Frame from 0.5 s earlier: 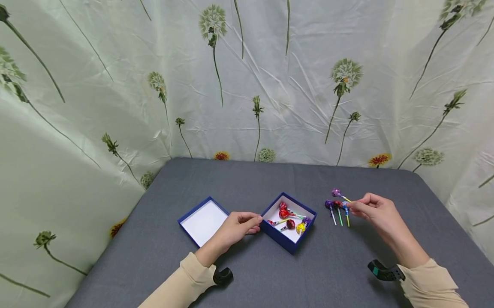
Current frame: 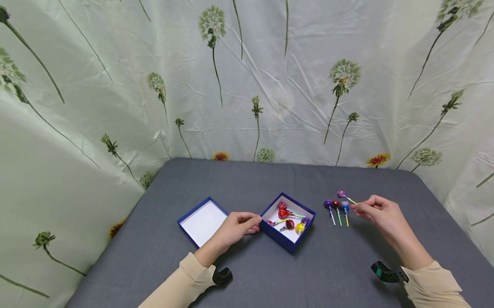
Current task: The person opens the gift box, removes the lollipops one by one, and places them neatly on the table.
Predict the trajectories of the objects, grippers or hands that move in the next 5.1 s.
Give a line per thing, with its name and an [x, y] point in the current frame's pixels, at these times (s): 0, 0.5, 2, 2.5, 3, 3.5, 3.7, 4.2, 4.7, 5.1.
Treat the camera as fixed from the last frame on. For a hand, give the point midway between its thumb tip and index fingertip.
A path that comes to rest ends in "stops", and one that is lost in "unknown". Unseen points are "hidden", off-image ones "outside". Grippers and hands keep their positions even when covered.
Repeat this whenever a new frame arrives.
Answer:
pink-purple lollipop with yellow stick: [342, 194] [348, 197] [355, 207] stops
right hand: [357, 208] [361, 211] [361, 226] [359, 227] stops

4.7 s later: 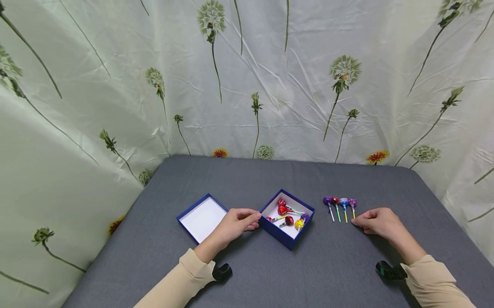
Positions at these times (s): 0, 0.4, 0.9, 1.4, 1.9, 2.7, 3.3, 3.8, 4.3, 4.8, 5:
right hand: [355, 224] [355, 221] [346, 214] [326, 211] [305, 216] [300, 224] [298, 220] [305, 214] [310, 213] [317, 212] [317, 210]

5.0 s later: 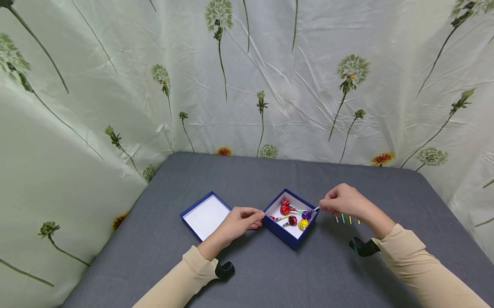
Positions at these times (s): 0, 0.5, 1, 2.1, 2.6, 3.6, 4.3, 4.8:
dark purple lollipop with white stick: [307, 215] [307, 211] [309, 209] [317, 198] [327, 196] [359, 197] [367, 202] [366, 206]
right hand: [322, 211] [322, 208] [327, 206] [338, 201] [349, 201] [380, 207] [385, 213] [380, 227]

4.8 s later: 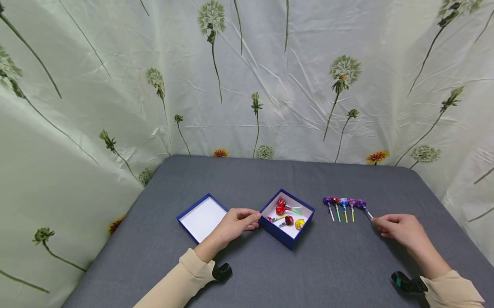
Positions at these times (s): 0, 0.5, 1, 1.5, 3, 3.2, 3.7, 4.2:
right hand: [375, 224] [373, 227] [371, 229] [370, 230] [352, 221] [344, 222] [324, 224] [307, 228]

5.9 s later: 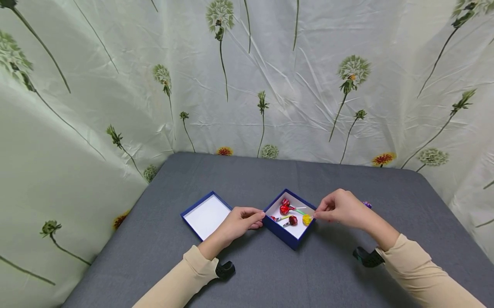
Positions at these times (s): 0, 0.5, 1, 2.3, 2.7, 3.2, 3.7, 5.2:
yellow lollipop with white stick: [307, 220] [305, 219] [302, 213] [328, 204] [338, 211] [342, 220] [343, 226] [339, 228]
right hand: [315, 219] [319, 214] [320, 211] [349, 209] [358, 217] [361, 225] [360, 243] [346, 255]

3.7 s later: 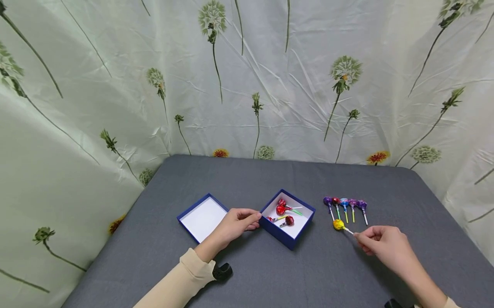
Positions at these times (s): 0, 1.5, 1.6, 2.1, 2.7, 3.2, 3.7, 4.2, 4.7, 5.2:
right hand: [356, 241] [342, 254] [342, 254] [342, 254] [342, 256] [342, 255] [340, 247] [331, 227] [318, 214] [308, 208]

